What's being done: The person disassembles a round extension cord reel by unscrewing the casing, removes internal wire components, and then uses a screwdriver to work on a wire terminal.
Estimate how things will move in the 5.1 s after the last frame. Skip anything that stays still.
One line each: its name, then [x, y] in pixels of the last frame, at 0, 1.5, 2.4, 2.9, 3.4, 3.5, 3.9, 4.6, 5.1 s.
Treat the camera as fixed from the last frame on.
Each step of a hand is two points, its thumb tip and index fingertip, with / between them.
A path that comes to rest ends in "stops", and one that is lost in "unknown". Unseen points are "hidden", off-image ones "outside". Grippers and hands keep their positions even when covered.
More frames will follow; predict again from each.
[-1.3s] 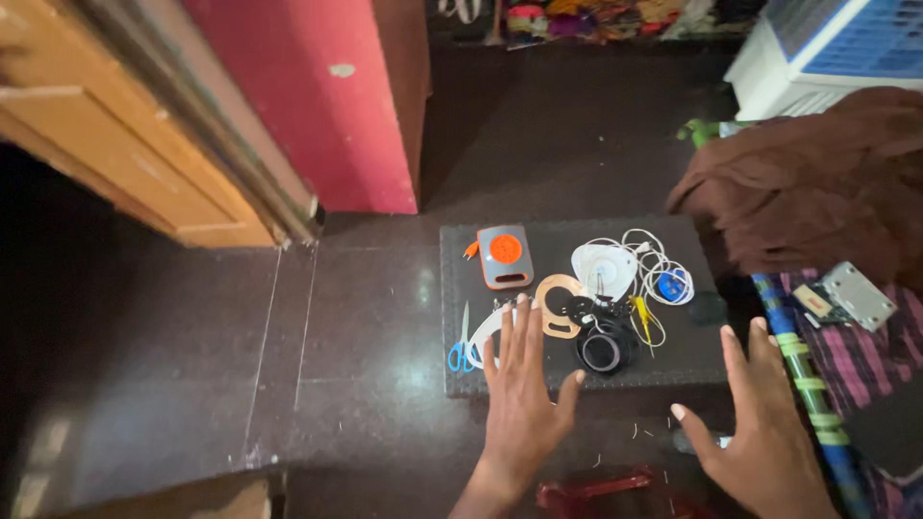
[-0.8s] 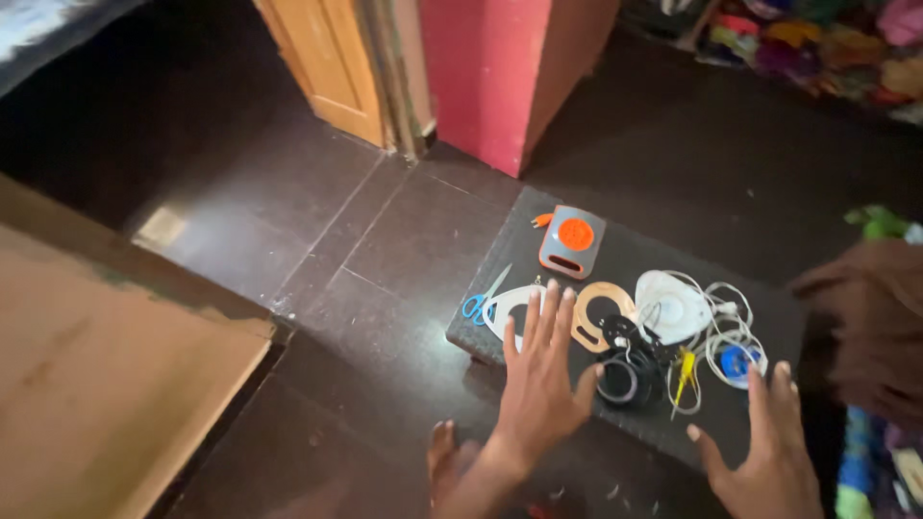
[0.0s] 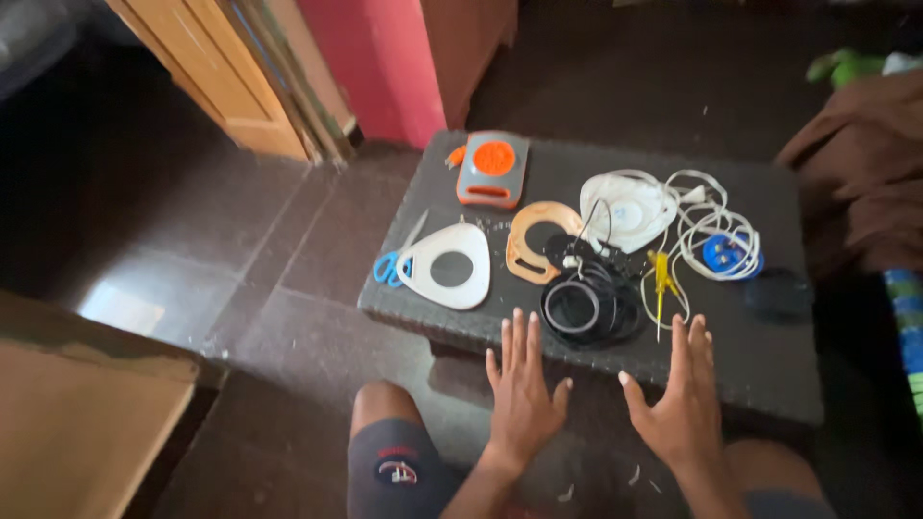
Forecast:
black cord reel with black wire: [584, 306] [584, 306] [584, 306] [584, 306] [582, 314] [580, 313] [578, 316] [598, 319] [585, 312]
left hand: [567, 385]/[527, 317] [455, 326]/[406, 327] [475, 333]/[497, 349] [532, 323]/[503, 292] [560, 331]/[540, 300] [555, 323]/[534, 304] [550, 331]/[528, 308] [556, 328]/[534, 307] [568, 317]/[554, 303]
right hand: [625, 378]/[682, 319] [596, 337]/[628, 285] [621, 388]/[657, 335] [612, 346]/[640, 333] [608, 330]/[624, 320] [613, 328]/[629, 326] [628, 311]/[632, 308] [670, 277]/[668, 265] [604, 339]/[621, 325]

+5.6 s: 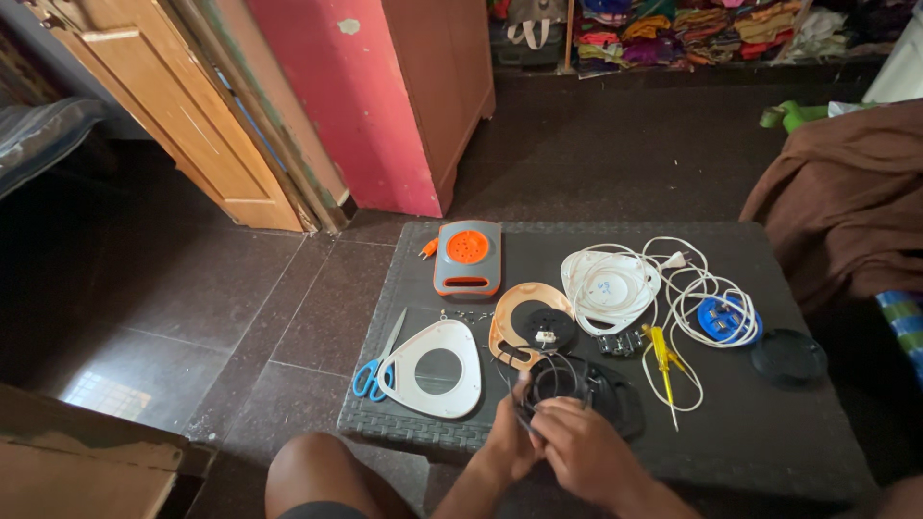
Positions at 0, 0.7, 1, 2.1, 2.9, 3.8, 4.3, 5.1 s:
black cord reel with black wire: [571, 392] [566, 383] [564, 380] [591, 347] [592, 339] [630, 324] [620, 328] [602, 347]
beige reel cover: [526, 320] [526, 320] [526, 320] [526, 320] [514, 315] [488, 317] [469, 319] [548, 376]
left hand: [515, 380]/[558, 388] [537, 406]/[541, 378] [534, 380]/[538, 364] [511, 371]/[500, 349] [510, 368]/[513, 343] [470, 333]/[460, 321] [464, 331]/[461, 310] [523, 347]/[531, 327]
right hand: [544, 446]/[542, 435] [576, 391]/[622, 355] [587, 377]/[592, 381] [641, 367]/[635, 367] [625, 352]/[624, 338] [662, 345]/[648, 331] [651, 357]/[638, 351] [640, 350]/[658, 315]

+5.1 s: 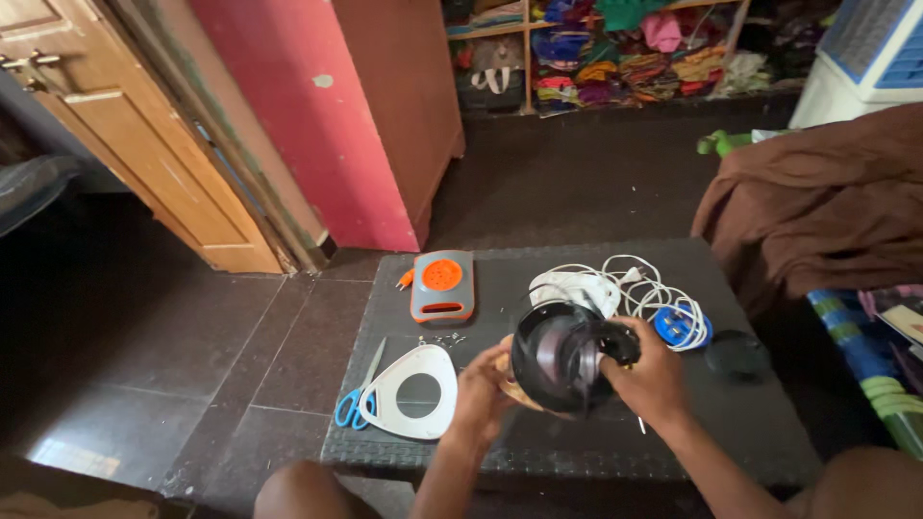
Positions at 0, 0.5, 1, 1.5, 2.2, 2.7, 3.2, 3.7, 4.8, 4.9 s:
black cord reel with black wire: [567, 356] [646, 368] outside outside hidden hidden hidden hidden hidden hidden
beige reel cover: [519, 386] [643, 424] outside outside hidden hidden hidden hidden hidden hidden
grey and orange extension reel: [443, 285] [443, 285] [443, 285] [443, 285] [443, 285] [443, 285] [422, 277] [424, 264] [581, 363] [592, 367]
left hand: [497, 364]/[504, 345] [592, 352]/[615, 347] outside outside outside [498, 325]/[470, 285] [399, 304]/[389, 294] [402, 302]/[373, 289] [531, 382]/[537, 367] [536, 383]/[535, 378]
right hand: [600, 356]/[614, 322] [666, 393]/[682, 340] outside outside outside [632, 347]/[685, 277] [465, 300]/[490, 287] [476, 280]/[470, 283] [606, 385]/[614, 350] [624, 361]/[624, 350]

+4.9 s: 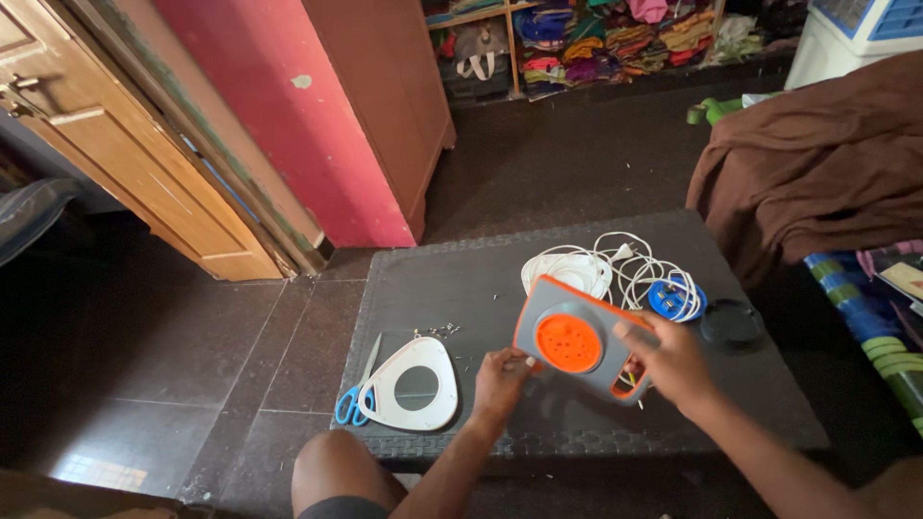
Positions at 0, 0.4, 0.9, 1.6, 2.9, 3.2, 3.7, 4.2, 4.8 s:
grey and orange extension reel: [584, 342] [583, 347] [574, 309] outside hidden hidden hidden hidden hidden
pair of yellow screwdrivers: [620, 330] [620, 330] [620, 330] [620, 330] [620, 330] [620, 330] [607, 358] [587, 366] [527, 377]
left hand: [531, 362]/[531, 357] [527, 351]/[527, 350] [521, 323]/[502, 298] outside [435, 394]/[412, 361] [430, 427]/[411, 399] [450, 431]/[438, 401] [510, 404]/[507, 380] [546, 393]/[541, 364]
right hand: [615, 333]/[614, 323] [641, 336]/[640, 353] [622, 325]/[613, 332] outside [575, 380]/[577, 359] [559, 376]/[562, 351] [604, 380]/[625, 365] [577, 390]/[577, 383] [558, 382]/[531, 362]

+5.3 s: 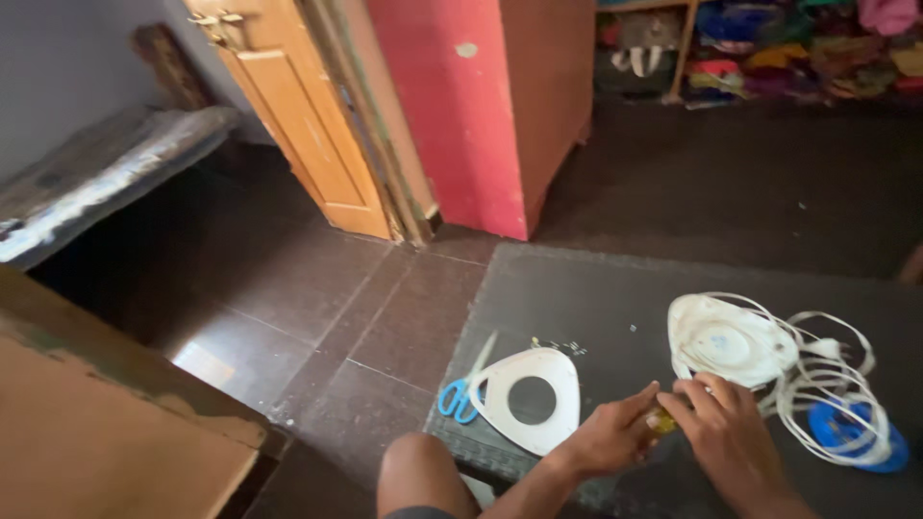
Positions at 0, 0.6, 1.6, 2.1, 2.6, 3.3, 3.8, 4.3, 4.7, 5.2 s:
white triangular reel cover with round hole: [529, 399] [529, 399] [529, 399] [529, 399] [529, 399] [539, 406] [534, 407] [536, 378] [518, 332] [627, 405]
pair of yellow screwdrivers: [660, 421] [499, 302] [516, 324] stops
small black terminal block: [734, 413] [734, 413] [749, 429] [781, 410] stops
left hand: [655, 415]/[662, 390] [497, 309]/[485, 291] [569, 371]/[550, 351] [654, 501]/[618, 431] [654, 500]/[623, 433] [568, 460]/[554, 437] [561, 456]/[566, 449] [567, 409]/[569, 398] [533, 373]/[531, 363] [609, 443]/[612, 433]
right hand: [682, 426]/[654, 386] [638, 405]/[664, 377] [661, 451]/[705, 422] [627, 383]/[659, 350] [586, 353]/[605, 320] [621, 473]/[662, 413] [589, 418]/[626, 375] [588, 386]/[630, 351] [561, 370]/[596, 335] [705, 418]/[708, 401]

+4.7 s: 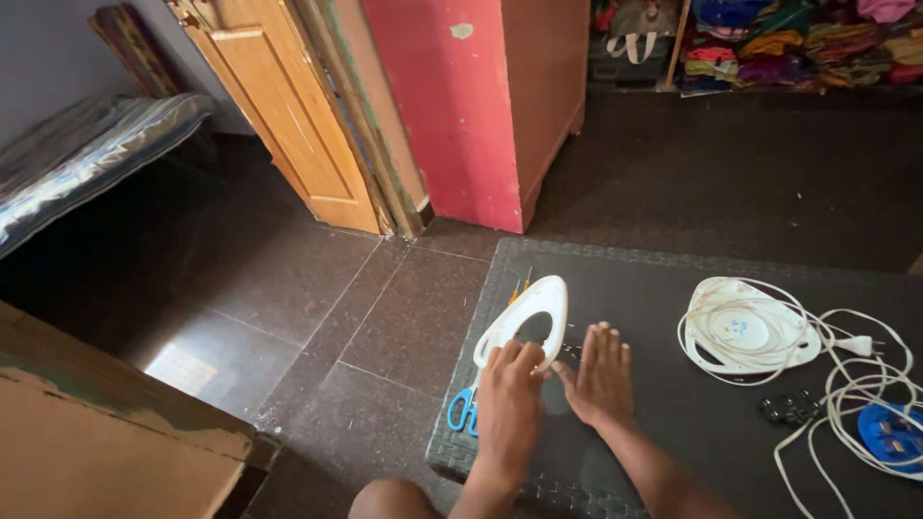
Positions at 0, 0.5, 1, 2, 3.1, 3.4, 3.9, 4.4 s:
white triangular reel cover with round hole: [525, 326] [643, 406] [665, 459] [676, 448] [705, 456] stops
small metal screws: [570, 349] [570, 349] [570, 349] [570, 349] [570, 349] [570, 349] [570, 349] [541, 357]
left hand: [541, 372]/[539, 361] [623, 448]/[627, 438] [632, 509]/[639, 513] [662, 518]/outside [666, 471]/[667, 467] [581, 417]/[568, 421] [527, 392]/[510, 372] [523, 376]/[512, 370]
right hand: [560, 363]/[598, 326] [713, 415]/[717, 397] [737, 405]/[745, 388] [642, 362]/[637, 357] [783, 380]/[775, 377] [591, 425]/[594, 418] [547, 428]/[596, 379] [525, 365]/[561, 317]

